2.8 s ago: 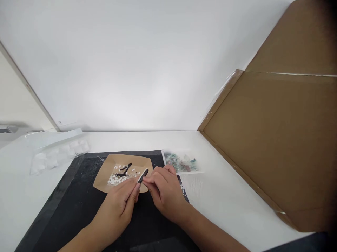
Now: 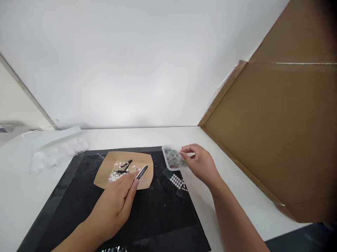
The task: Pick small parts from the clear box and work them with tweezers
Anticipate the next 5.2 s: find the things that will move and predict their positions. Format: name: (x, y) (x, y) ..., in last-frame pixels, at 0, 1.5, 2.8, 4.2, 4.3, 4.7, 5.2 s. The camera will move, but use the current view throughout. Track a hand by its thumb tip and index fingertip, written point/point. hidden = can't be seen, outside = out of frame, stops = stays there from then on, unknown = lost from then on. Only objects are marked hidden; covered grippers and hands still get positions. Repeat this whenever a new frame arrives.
left hand: (138, 183)/(135, 194) (138, 183)/(143, 179) (136, 180)/(140, 182) (134, 182)/(139, 173) (135, 182)/(139, 173) (135, 182)/(140, 172) (137, 182)/(140, 182)
right hand: (182, 151)/(182, 152) (204, 146)/(214, 129) (194, 149)/(189, 146) (190, 146)/(185, 148) (189, 146)/(184, 148) (185, 150)/(184, 152) (183, 148)/(179, 147)

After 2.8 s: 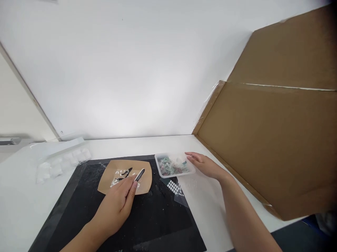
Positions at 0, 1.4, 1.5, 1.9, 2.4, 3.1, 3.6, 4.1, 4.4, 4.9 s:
small pale translucent piece: hidden hidden hidden (178, 157) (175, 153) (146, 176) (148, 173) (147, 175) (149, 175) (143, 181)
left hand: (137, 184)/(141, 187) (135, 187)/(139, 179) (136, 187)/(140, 179) (136, 187)/(140, 177) (138, 186)/(140, 187) (138, 189)/(143, 193) (137, 188)/(141, 197) (137, 189)/(136, 202) (137, 189)/(138, 201) (137, 188)/(135, 202)
right hand: (187, 156)/(184, 154) (184, 153)/(180, 155) (183, 153)/(179, 155) (180, 156)/(179, 159) (177, 155)/(174, 154) (149, 177)/(148, 181) (149, 177)/(150, 182) (149, 176)/(151, 182) (151, 176)/(154, 181) (146, 179)/(149, 184)

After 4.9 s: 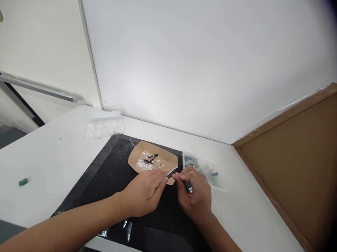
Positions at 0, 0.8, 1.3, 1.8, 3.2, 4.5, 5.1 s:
black and white tweezers: (172, 172) (172, 173) (172, 172) (174, 175) (170, 164) (167, 166) (166, 165)
small pale translucent piece: (174, 174) (176, 174) (177, 172) (180, 179) (186, 186) (181, 188) (177, 186)
left hand: (167, 180)/(163, 192) (168, 180)/(163, 192) (168, 180)/(162, 192) (168, 183)/(165, 193) (168, 183)/(177, 169) (170, 186)/(176, 187) (169, 185)/(174, 186)
right hand: (178, 174)/(180, 181) (180, 173)/(182, 181) (179, 173)/(181, 181) (183, 179)/(188, 186) (192, 191)/(191, 190) (187, 193)/(186, 191) (180, 188)/(183, 189)

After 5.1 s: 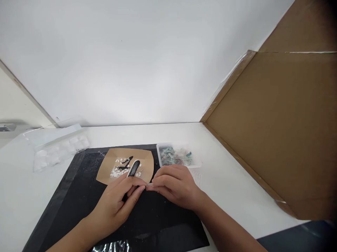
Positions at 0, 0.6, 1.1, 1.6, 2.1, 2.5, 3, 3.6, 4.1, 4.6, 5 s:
black and white tweezers: (134, 169) (132, 166) (133, 168) (135, 170) (131, 176) (115, 160) (122, 162) (125, 165) (129, 168) (142, 169) (141, 171)
small pale translucent piece: (149, 185) (177, 149) hidden hidden hidden hidden hidden hidden hidden hidden hidden
left hand: (140, 188)/(146, 187) (137, 185)/(142, 180) (135, 184)/(144, 180) (137, 184)/(145, 179) (141, 186)/(145, 183) (128, 170)/(132, 165) (131, 175)/(137, 170) (125, 172)/(126, 160) (131, 175)/(133, 179) (143, 179)/(146, 176) (141, 179)/(146, 176)
right hand: (152, 186)/(155, 186) (181, 150)/(178, 150) (193, 141)/(187, 145) (176, 153)/(174, 150) (170, 156)/(170, 154) (172, 152)/(173, 155) (178, 147)/(179, 144) (177, 148)/(173, 145) (177, 147)/(176, 152) (146, 170)/(149, 172) (149, 172)/(150, 176)

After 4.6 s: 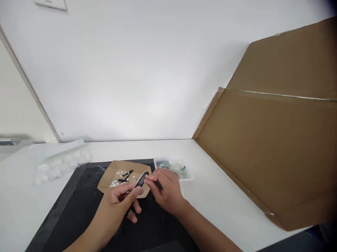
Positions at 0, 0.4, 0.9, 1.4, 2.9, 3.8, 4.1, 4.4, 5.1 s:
left hand: (143, 188)/(145, 188) (142, 188)/(145, 187) (139, 189)/(143, 189) (140, 190)/(140, 207) (140, 190)/(146, 189) (139, 192)/(145, 186) (139, 192)/(144, 185) (139, 191)/(144, 185) (138, 192)/(145, 182)
right hand: (146, 180)/(148, 182) (148, 182)/(149, 186) (149, 178)/(152, 186) (149, 180)/(152, 188) (161, 167)/(160, 169) (170, 161)/(171, 164) (179, 156)/(175, 160) (186, 159)/(182, 149) (188, 160)/(184, 154)

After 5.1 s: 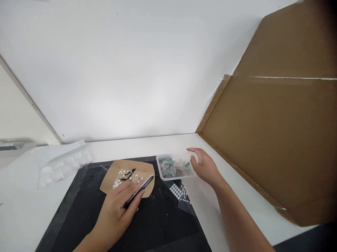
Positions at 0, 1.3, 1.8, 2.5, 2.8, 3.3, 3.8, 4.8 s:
black and white tweezers: (144, 186) (143, 186) (143, 186) (142, 187) (143, 188) (138, 183) (138, 183) (140, 185)
left hand: (141, 193)/(148, 183) (141, 193)/(146, 188) (141, 191)/(146, 185) (140, 191)/(146, 185) (140, 193)/(145, 186) (140, 188)/(144, 187) (138, 189)/(143, 184) (139, 191)/(144, 199)
right hand: (192, 156)/(188, 149) (175, 161)/(176, 160) (175, 159)/(176, 159) (180, 154)/(179, 156) (174, 164)/(174, 164) (160, 171)/(163, 171) (146, 181)/(150, 184) (148, 180)/(149, 187)

